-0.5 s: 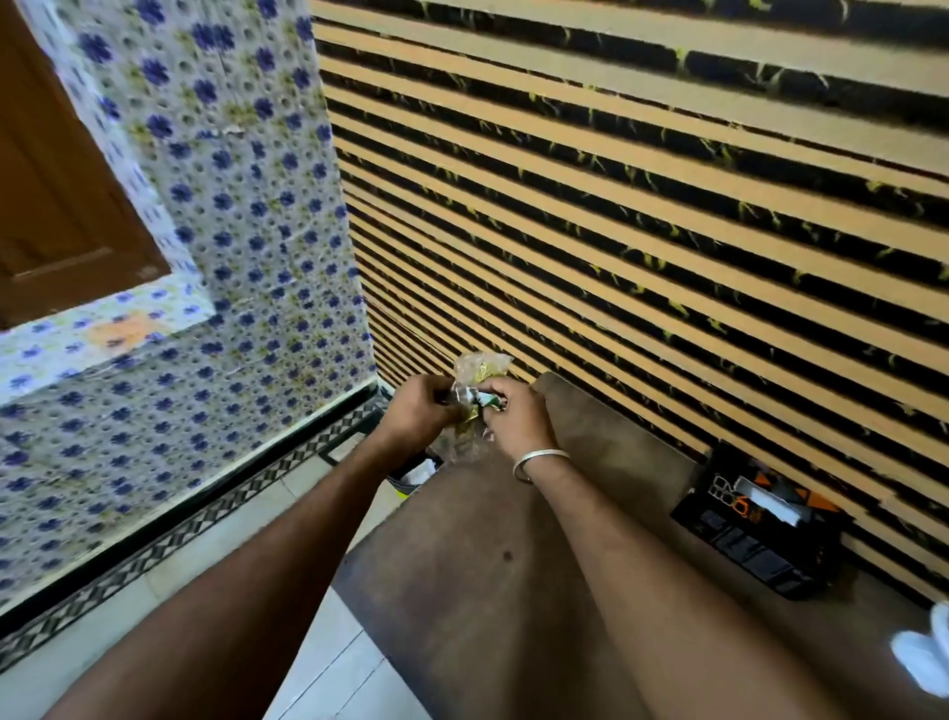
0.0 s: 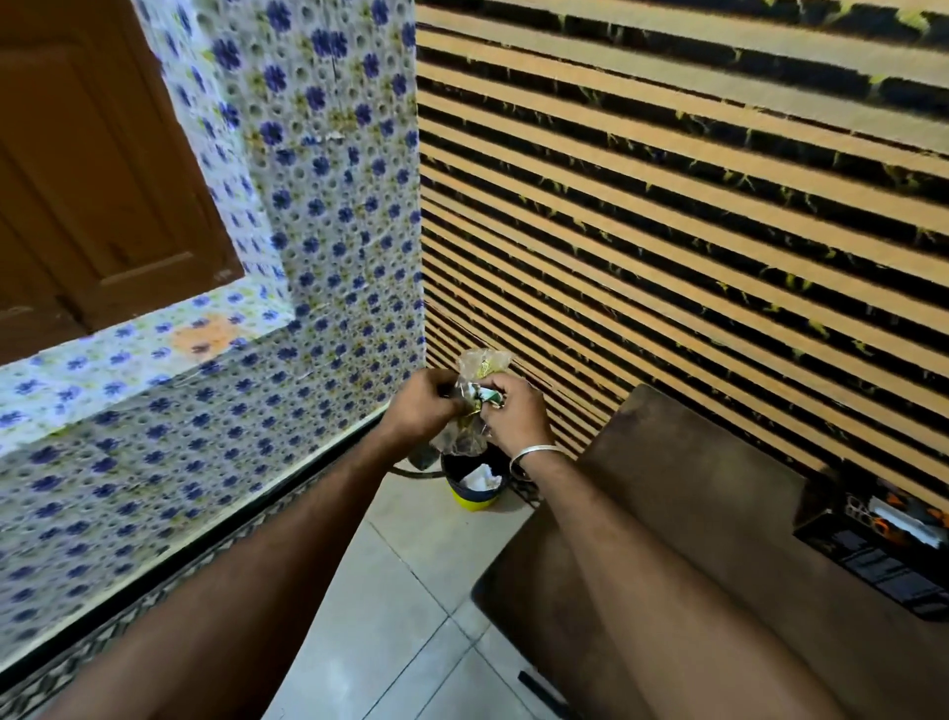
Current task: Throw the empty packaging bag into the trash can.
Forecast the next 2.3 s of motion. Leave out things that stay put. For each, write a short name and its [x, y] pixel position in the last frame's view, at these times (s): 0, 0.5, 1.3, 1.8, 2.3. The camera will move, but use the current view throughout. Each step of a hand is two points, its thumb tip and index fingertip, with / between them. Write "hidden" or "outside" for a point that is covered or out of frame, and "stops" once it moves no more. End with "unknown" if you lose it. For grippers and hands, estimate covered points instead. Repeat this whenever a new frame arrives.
crumpled clear plastic packaging bag: [477, 393] [465, 366] [482, 373] [483, 431] [483, 467]
left hand: [471, 410]/[469, 406] [444, 380]/[458, 378] [471, 374]/[475, 377] [474, 431]/[474, 437] [475, 469]/[475, 471]
right hand: [487, 409]/[479, 392] [465, 382]/[463, 371] [487, 385]/[480, 380] [478, 445]/[478, 445] [482, 474]/[485, 476]

